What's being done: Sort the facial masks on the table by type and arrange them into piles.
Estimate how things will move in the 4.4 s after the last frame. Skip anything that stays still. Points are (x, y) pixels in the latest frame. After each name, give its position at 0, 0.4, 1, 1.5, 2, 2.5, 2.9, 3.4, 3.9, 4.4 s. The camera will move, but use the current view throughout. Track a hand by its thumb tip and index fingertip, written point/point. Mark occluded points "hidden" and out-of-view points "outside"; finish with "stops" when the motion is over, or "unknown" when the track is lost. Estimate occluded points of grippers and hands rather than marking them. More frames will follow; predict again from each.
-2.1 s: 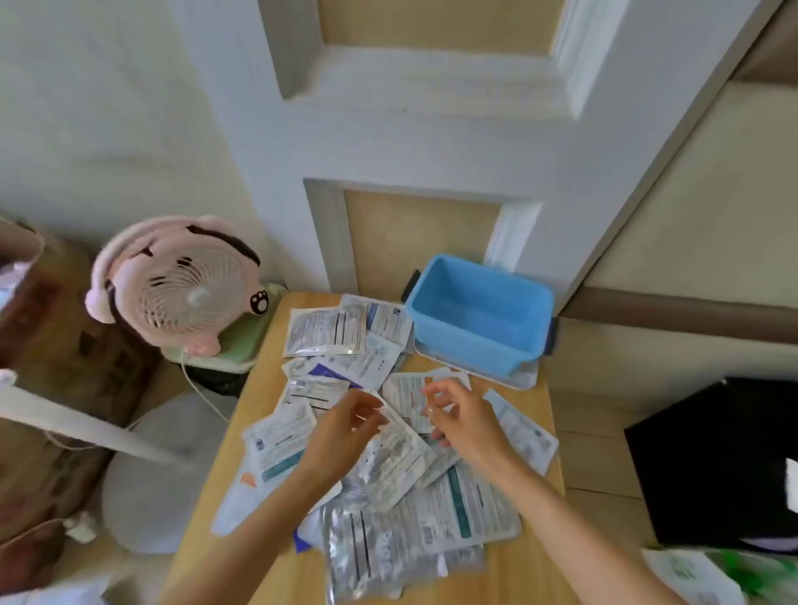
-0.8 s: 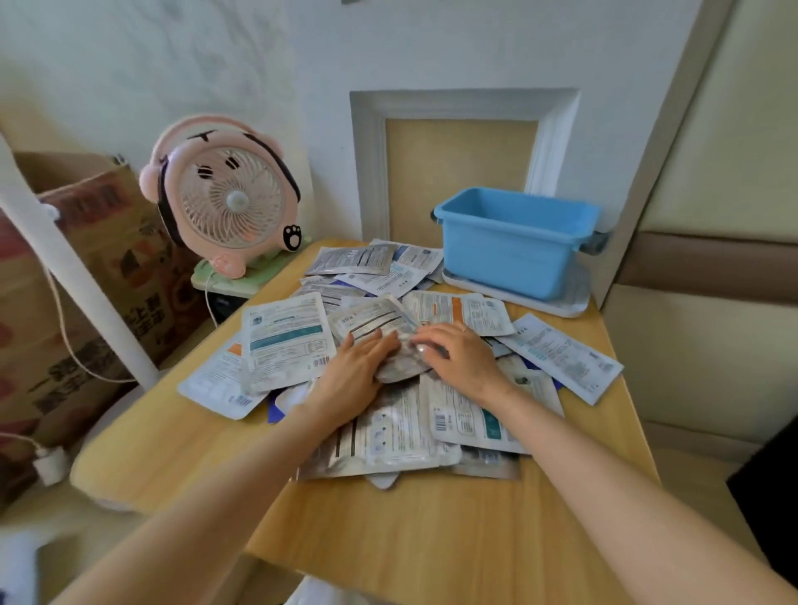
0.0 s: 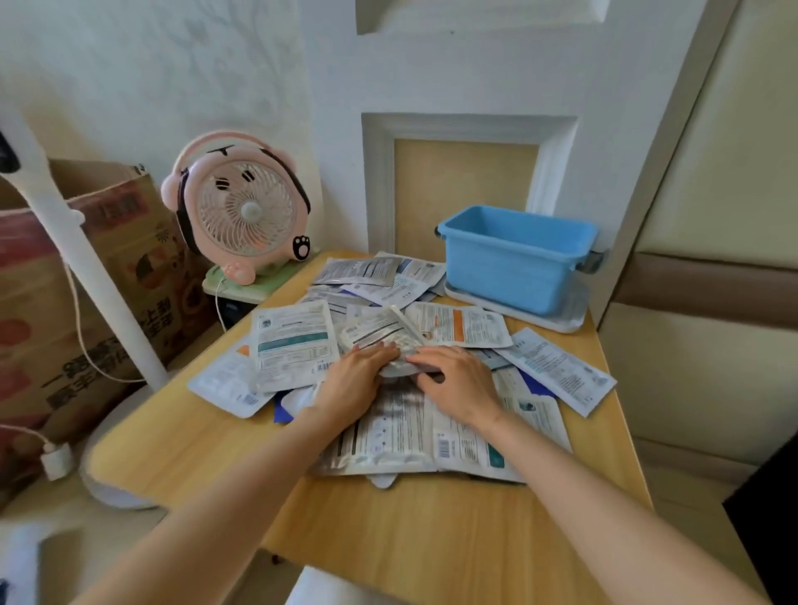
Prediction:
silver mask packet with bottle print: (384, 339) (383, 302) (265, 353) (210, 413) (190, 439) (171, 461) (171, 461) (171, 461) (171, 461) (208, 480)
silver mask packet with bottle print: (380, 434) (380, 434) (356, 425) (373, 436) (359, 319) (369, 417) (348, 387) (255, 379) (227, 428) (245, 436)
silver mask packet with bottle print: (478, 464) (478, 464) (478, 464) (478, 464) (478, 464) (478, 464) (478, 464) (436, 439) (431, 414) (371, 272)
left hand: (379, 365)/(401, 343) (355, 273)/(362, 286) (241, 344)/(241, 348) (289, 429)/(282, 375) (300, 422)/(274, 371) (375, 482)/(371, 394) (311, 380)/(323, 340) (157, 388)/(173, 375) (255, 496)/(260, 432) (240, 432)/(196, 441)
right hand: (415, 371)/(405, 352) (406, 309)/(404, 303) (352, 433)/(342, 389) (344, 422)/(354, 360) (371, 297)/(370, 298) (420, 406)/(387, 414) (401, 378)/(378, 358) (404, 411)/(393, 379) (411, 435)/(418, 426) (446, 313)/(449, 319)

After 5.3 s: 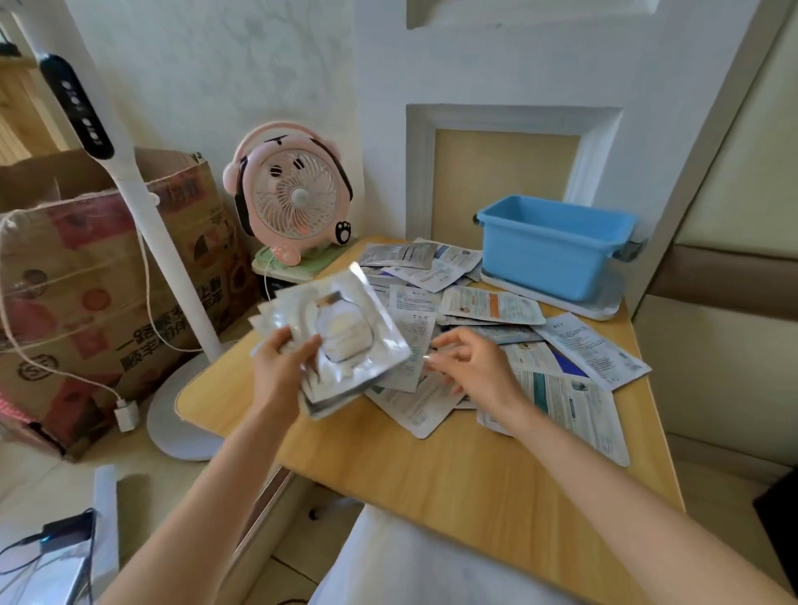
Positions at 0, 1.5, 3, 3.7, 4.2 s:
silver mask packet with bottle print: (324, 355) (403, 368) (282, 399) (314, 323) (276, 402)
silver mask packet with bottle print: (332, 349) (405, 372) (289, 401) (315, 321) (280, 398)
silver mask packet with bottle print: (343, 334) (415, 372) (294, 397) (314, 312) (283, 391)
green illustrated mask packet: (420, 405) hidden (412, 336) (422, 328) (408, 334)
green illustrated mask packet: (559, 412) (559, 412) (522, 356) (514, 354) (514, 354)
left hand: (321, 339)/(315, 336) (399, 366)/(383, 339) (284, 382)/(254, 343) (331, 361)/(321, 338) (295, 404)/(244, 348)
right hand: (427, 360)/(430, 350) (442, 335)/(439, 327) (416, 334)/(419, 310) (326, 365)/(334, 325) (407, 355)/(405, 347)

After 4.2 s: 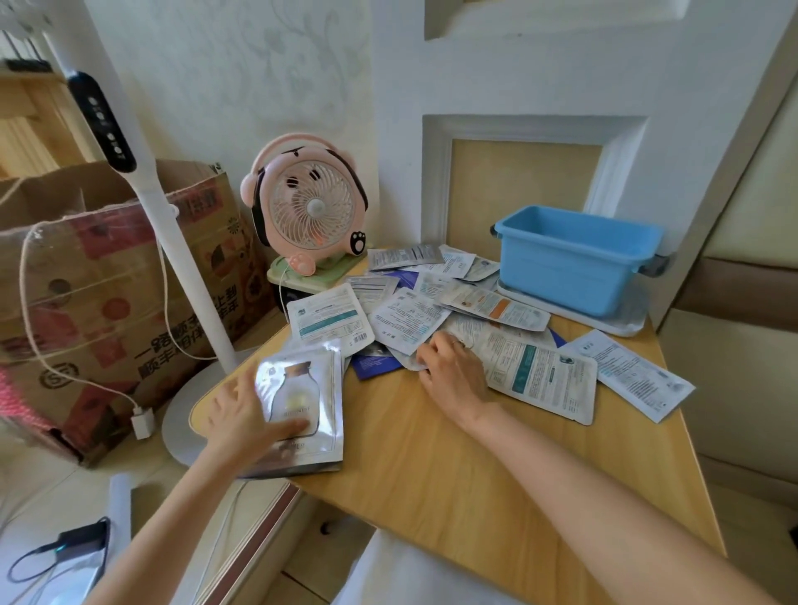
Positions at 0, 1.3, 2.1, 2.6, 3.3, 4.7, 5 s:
green illustrated mask packet: (424, 349) (429, 441) (416, 452) (377, 466) stops
green illustrated mask packet: (536, 373) (536, 373) (528, 337) (431, 395) (419, 376) (417, 442) (417, 442)
green illustrated mask packet: (330, 321) (330, 321) (330, 321) (330, 321) (330, 321) (429, 354) (439, 311)
left hand: (309, 420)/(258, 361) (412, 411)/(409, 368) (459, 425)/(441, 388) (406, 359)/(395, 323) (394, 354)/(383, 344) (371, 335)/(368, 310) (387, 335)/(392, 324)
right hand: (422, 370)/(420, 361) (446, 347)/(444, 302) (542, 336)/(535, 350) (471, 337)/(465, 337) (442, 377)/(444, 373) (435, 342)/(430, 334) (456, 315)/(450, 297)

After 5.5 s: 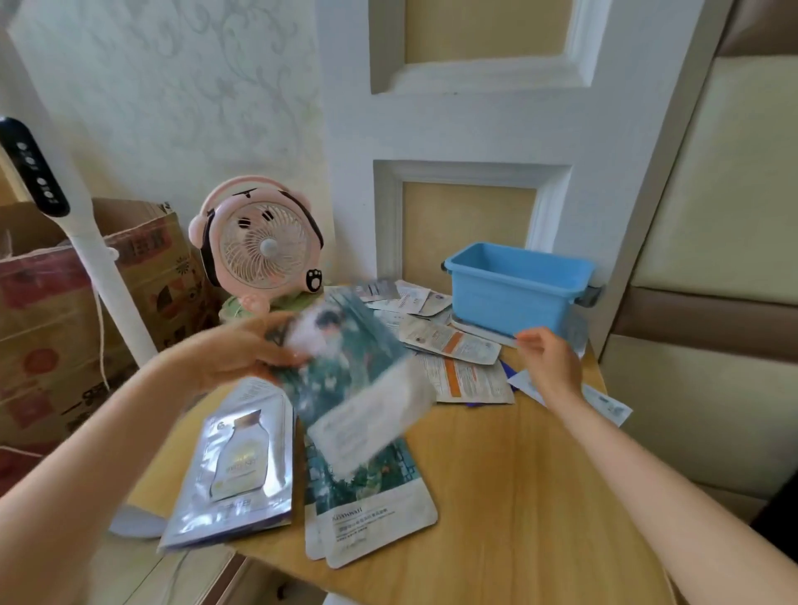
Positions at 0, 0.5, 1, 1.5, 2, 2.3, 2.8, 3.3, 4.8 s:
green illustrated mask packet: (368, 486) (368, 486) (351, 502) stops
green illustrated mask packet: (353, 378) (365, 482) (352, 492) stops
white mask packet with teal label: (580, 397) (560, 365) (479, 421) (449, 467) (467, 486) stops
white mask packet with teal label: (370, 366) (370, 366) (370, 366) (373, 365) (383, 350) (404, 352) (445, 435) (443, 439) (441, 441)
orange illustrated mask packet: (274, 377) (274, 377) (274, 377) (274, 377) (284, 374) (291, 372) (301, 368) (300, 367) (493, 386)
left hand: (300, 369)/(322, 337) (338, 432)/(339, 374) (374, 522)/(409, 449) (348, 395)/(358, 398) (363, 355)/(370, 344) (372, 306)/(380, 277) (315, 337)/(308, 333) (289, 358)/(267, 356) (457, 359)/(456, 340)
right hand: (516, 343)/(518, 335) (576, 364)/(574, 377) (491, 413)/(478, 397) (405, 458)/(397, 413) (430, 383)/(432, 338) (420, 348)/(421, 344) (452, 439)/(465, 397) (395, 398)/(393, 370) (485, 376)/(480, 364)

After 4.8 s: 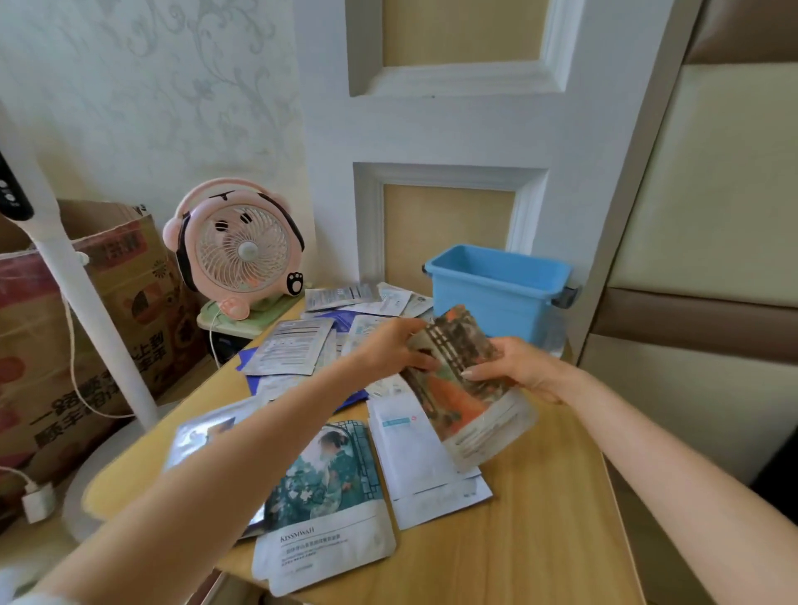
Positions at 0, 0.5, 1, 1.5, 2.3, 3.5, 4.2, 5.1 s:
orange illustrated mask packet: (468, 389) (505, 445) (517, 469) stops
orange illustrated mask packet: hidden (431, 346) (462, 334) (433, 308) (512, 427) (505, 441) stops
blue illustrated mask packet: hidden hidden hidden (445, 384) (429, 366) (389, 340) (387, 383) (509, 319)
left hand: (434, 363)/(434, 343) (404, 363)/(412, 326) (439, 329)/(442, 332) (399, 286)/(417, 291) (422, 385)/(436, 363) (344, 326)/(364, 335) (331, 294)/(377, 343) (419, 365)/(416, 359)
right hand: (461, 379)/(457, 367) (489, 398)/(510, 371) (478, 344)/(493, 325) (454, 309)/(452, 301) (484, 384)/(471, 394) (414, 370)/(408, 356) (424, 356)/(416, 332) (513, 322)/(516, 313)

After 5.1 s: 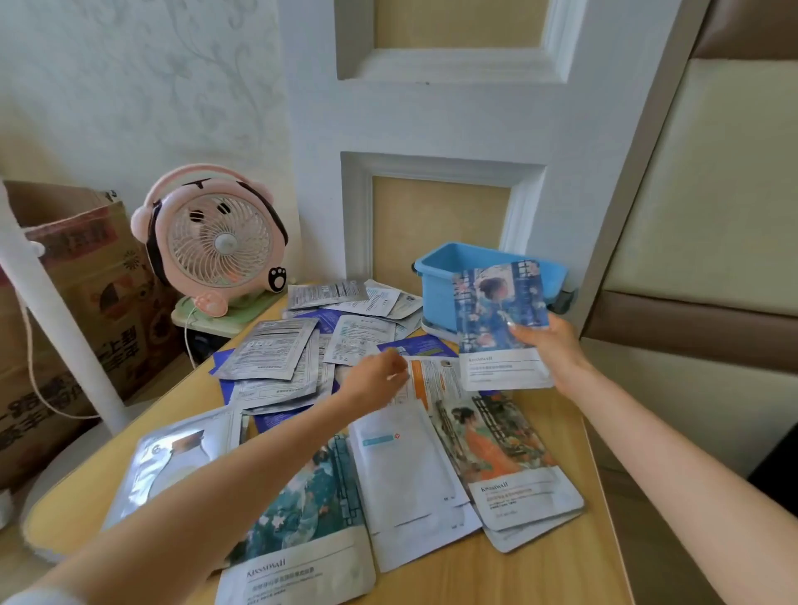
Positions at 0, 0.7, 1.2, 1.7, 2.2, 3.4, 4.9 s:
white mask packet with teal label: (405, 464) (405, 464) (405, 464) (423, 490) (414, 481) stops
blue illustrated mask packet: (503, 324) (464, 332) (433, 357) (447, 363) (449, 366) (435, 373) (435, 373)
orange illustrated mask packet: (424, 380) (371, 392) (359, 396) (347, 391) stops
silver mask packet with bottle print: (267, 348) (267, 348) (267, 348) (267, 348) (263, 351) (174, 447) (215, 370)
silver mask packet with bottle print: (277, 384) (277, 384) (277, 384) (277, 384) (277, 384) (251, 371) (232, 354)
dark blue mask packet: (420, 348) (370, 347) (322, 347) (298, 355) (298, 355) (298, 355) hidden
left hand: (407, 371)/(403, 365) (406, 379)/(407, 347) (398, 373)/(397, 339) (434, 510)/(439, 422) (241, 364)/(189, 363) (166, 455)/(133, 397) (179, 364)/(152, 324)
right hand: (507, 327)/(510, 318) (478, 331)/(481, 328) (431, 356)/(444, 318) (421, 383)/(428, 354) (426, 381)/(436, 354) (279, 368)/(267, 359) (265, 316)/(249, 325)

